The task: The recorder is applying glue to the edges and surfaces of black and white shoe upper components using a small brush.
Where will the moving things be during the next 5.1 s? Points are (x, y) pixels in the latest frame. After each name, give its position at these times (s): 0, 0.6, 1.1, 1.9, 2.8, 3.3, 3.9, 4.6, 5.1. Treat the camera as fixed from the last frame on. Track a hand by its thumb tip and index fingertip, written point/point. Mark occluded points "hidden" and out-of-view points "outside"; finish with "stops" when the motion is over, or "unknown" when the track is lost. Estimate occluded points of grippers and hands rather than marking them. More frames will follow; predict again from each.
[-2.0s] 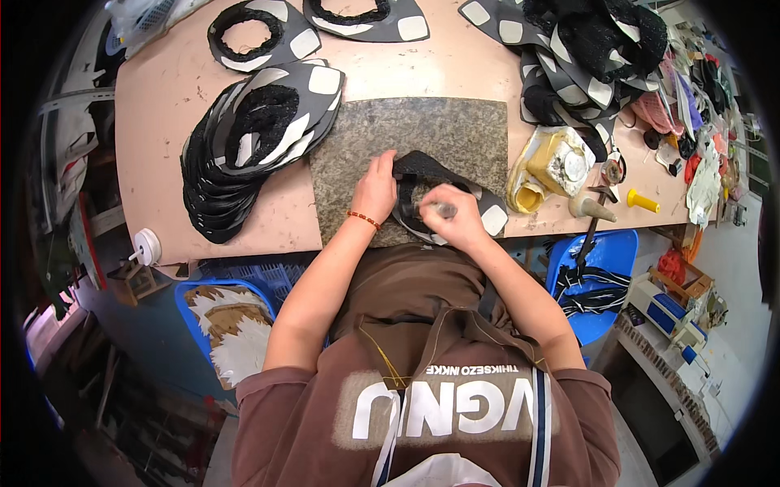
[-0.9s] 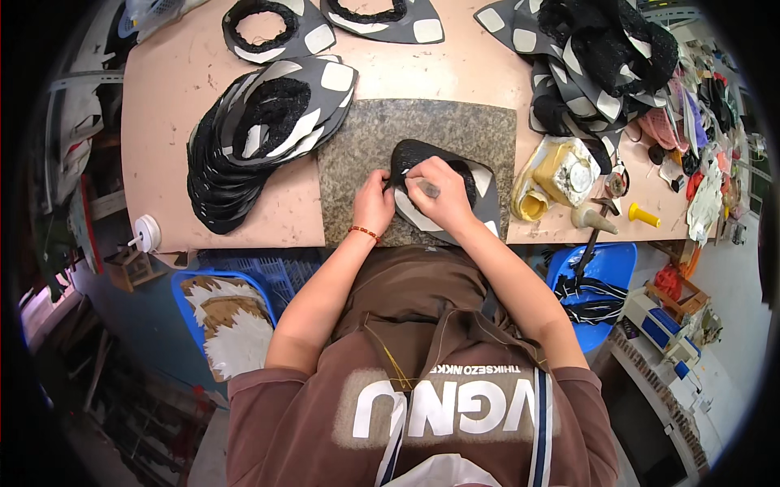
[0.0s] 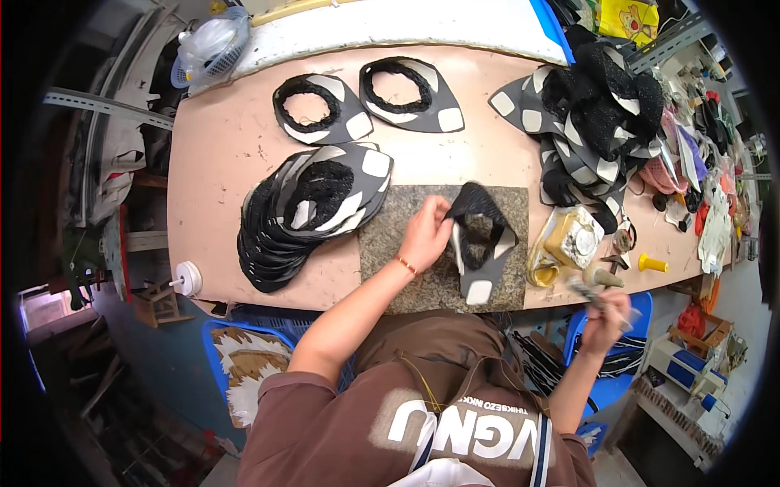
small glue brush: (597, 302) (578, 303) (544, 274) (542, 259) (553, 282) (532, 273) (509, 263) (526, 266) (547, 310)
black and white shoe upper: (480, 241) (368, 84) (358, 86) stops
black and white shoe upper: (333, 189) (333, 189) (333, 189) (333, 189) (333, 189) (333, 189) (333, 189) (334, 182) (360, 187)
left hand: (448, 221)/(444, 208) (346, 67)/(339, 64) (487, 253)/(493, 229) (359, 330)/(350, 316) (335, 330)/(337, 333) (355, 327)/(345, 313) (298, 339)/(281, 327) (309, 156)/(308, 140) (325, 154)/(330, 136)
right hand: (606, 304)/(604, 303) (589, 300)/(587, 300) (570, 279)/(565, 276) (569, 257)/(562, 256) (572, 276)/(568, 275) (552, 267)/(549, 265) (529, 255)/(525, 255) (560, 261)/(547, 260) (560, 306)/(555, 308)

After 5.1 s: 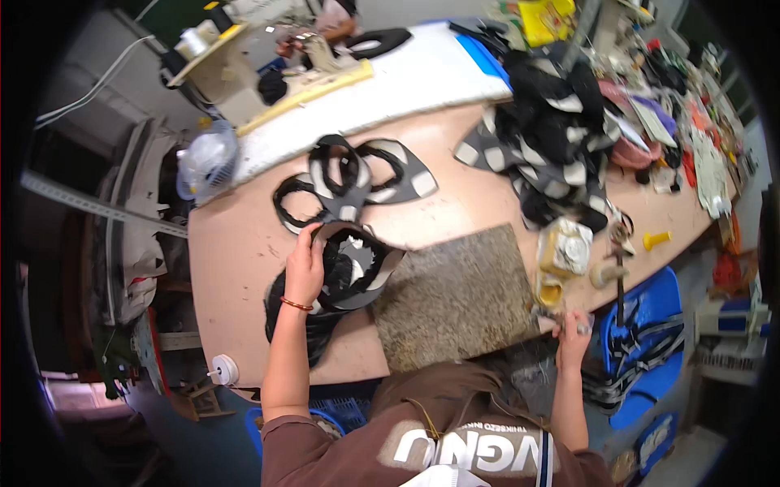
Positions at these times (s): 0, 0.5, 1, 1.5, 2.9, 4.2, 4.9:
small glue brush: (558, 319) (560, 298) (561, 311) (477, 272) (560, 306) (544, 318) (554, 315)
black and white shoe upper: (355, 264) (466, 294) (468, 300) (463, 305) (459, 299) (472, 303) (475, 298)
left hand: (317, 243)/(317, 227) (444, 292)/(444, 262) (452, 280)/(450, 258) (432, 281)/(450, 263) (434, 298)/(415, 278) (436, 289)/(430, 277) (438, 317)/(422, 309)
right hand: (569, 310)/(565, 314) (555, 294)/(559, 295) (573, 306)/(571, 306) (473, 279)/(473, 272) (557, 304)/(560, 302) (547, 316)/(547, 316) (561, 315)/(561, 312)

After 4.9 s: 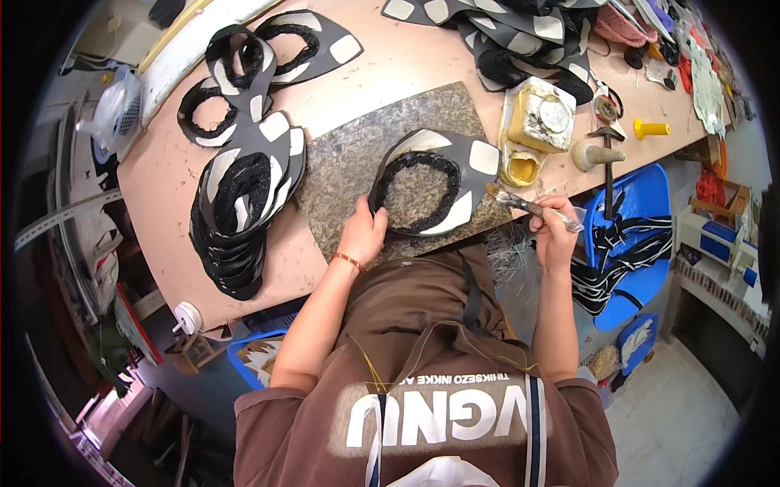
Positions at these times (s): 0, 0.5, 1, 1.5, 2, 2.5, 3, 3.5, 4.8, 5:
small glue brush: (534, 208) (401, 182) (414, 231) (477, 184) (483, 194) (547, 193) (544, 206) (443, 155) (523, 198) (491, 182)
black and white shoe upper: (431, 183) (431, 159) (429, 197) (322, 123) (207, 138) stops
black and white shoe upper: (247, 181) (247, 181) (247, 181) (247, 181) (247, 181) (265, 154) (433, 189) (433, 190) (425, 173) (447, 170)
left hand: (385, 210)/(368, 200) (369, 186)/(361, 173) (371, 189)/(369, 168) (250, 111)/(254, 83) (219, 170)/(201, 154) (223, 174)/(217, 156) (393, 188)/(379, 161) (389, 170)/(414, 145) (385, 192)/(375, 180) (408, 187)/(402, 190)
right hand: (542, 210)/(542, 205) (398, 184)/(400, 173) (409, 235)/(406, 229) (489, 183)/(488, 179) (495, 191)/(494, 189) (549, 200)/(552, 193) (558, 200)/(552, 201) (436, 164)/(439, 158) (547, 188)/(538, 192) (524, 179)/(516, 172)

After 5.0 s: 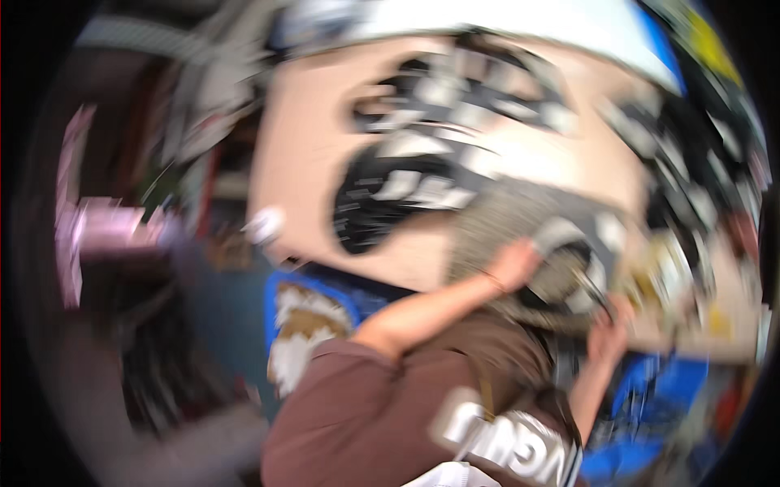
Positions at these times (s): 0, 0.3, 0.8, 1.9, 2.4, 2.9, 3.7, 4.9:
small glue brush: (597, 296) (604, 265) (591, 235) (555, 263) (521, 308) (547, 266) (546, 307) (635, 329)
black and white shoe upper: (568, 264) (568, 255) (561, 242) (551, 254) (543, 283) (552, 262) (546, 285) (466, 85)
left hand: (535, 259)/(528, 258) (530, 245)/(527, 245) (519, 241)/(517, 242) (510, 248)/(511, 240) (511, 255)/(506, 244) (500, 248)/(503, 231) (506, 246)/(514, 226) (398, 149)/(398, 140)
right hand: (621, 308)/(618, 299) (631, 268)/(621, 269) (620, 234)/(607, 232) (548, 263)/(554, 257) (510, 311)/(513, 305) (541, 270)/(545, 260) (533, 311)/(535, 307) (636, 327)/(636, 330)

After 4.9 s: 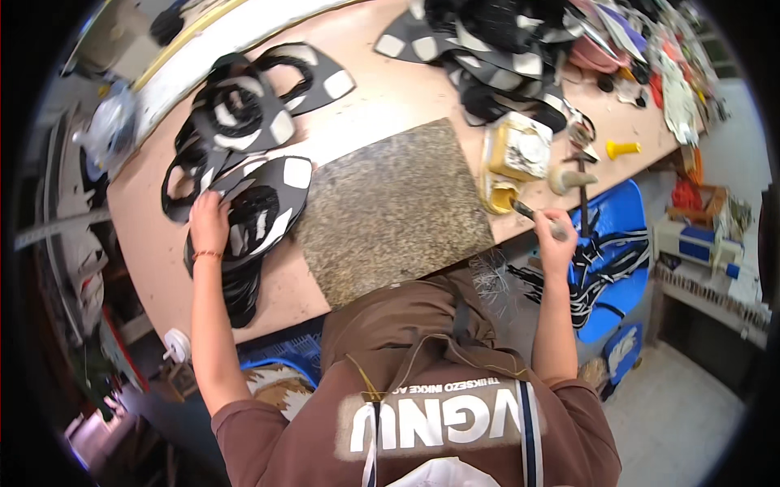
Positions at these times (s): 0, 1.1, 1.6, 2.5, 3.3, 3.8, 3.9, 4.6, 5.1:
small glue brush: (536, 218) (428, 193) (467, 274) (518, 219) (432, 197) (492, 219) (525, 223) (453, 209) (403, 243)
black and white shoe upper: (256, 209) (416, 223) (416, 224) (420, 207) (423, 204) (416, 202) (412, 196) (412, 188) (419, 204)
left hand: (223, 205)/(219, 197) (386, 199)/(399, 173) (384, 204)/(400, 177) (392, 191)/(372, 158) (377, 218)/(375, 208) (369, 200)/(363, 189) (365, 190)/(349, 175) (352, 213)/(350, 201) (357, 211)/(350, 199)
right hand: (536, 216)/(539, 218) (427, 199)/(427, 191) (454, 274)/(458, 270) (515, 219)/(522, 216) (423, 200)/(430, 195) (486, 218)/(490, 216) (513, 216)/(517, 215) (461, 207)/(459, 204) (397, 246)/(397, 236)

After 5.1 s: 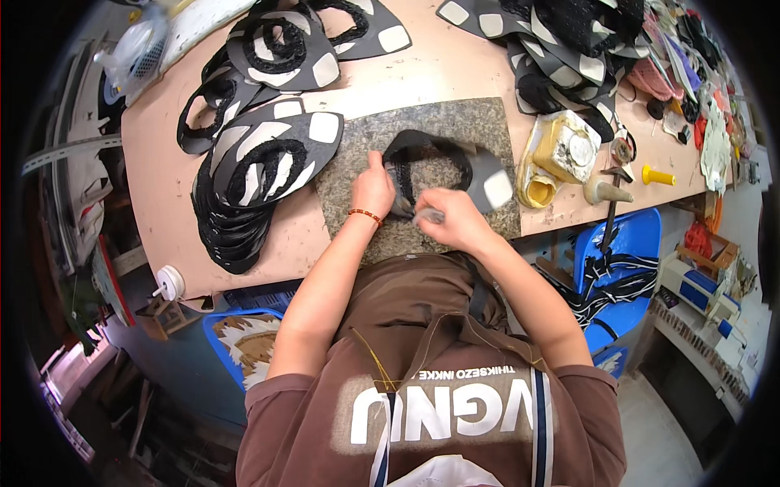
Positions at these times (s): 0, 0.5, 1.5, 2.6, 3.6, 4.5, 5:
small glue brush: (428, 214) (445, 226) (509, 235) (540, 223) (497, 264) (507, 193) (457, 187)
black and white shoe upper: (445, 177) (443, 202) (323, 12) stops
black and white shoe upper: (275, 159) (275, 159) (280, 156) (454, 194) (451, 199) (452, 182) (453, 178)
left hand: (381, 171)/(376, 158) (383, 172)/(381, 154) (270, 122)/(259, 99) (417, 183)/(412, 159) (410, 168)/(430, 143) (396, 185)/(395, 172) (400, 182)/(403, 169)
right hand: (420, 216)/(423, 206) (433, 236)/(438, 228) (511, 228)/(515, 230) (544, 225)/(545, 218) (489, 259)/(491, 260) (528, 196)/(516, 196) (442, 190)/(449, 185)

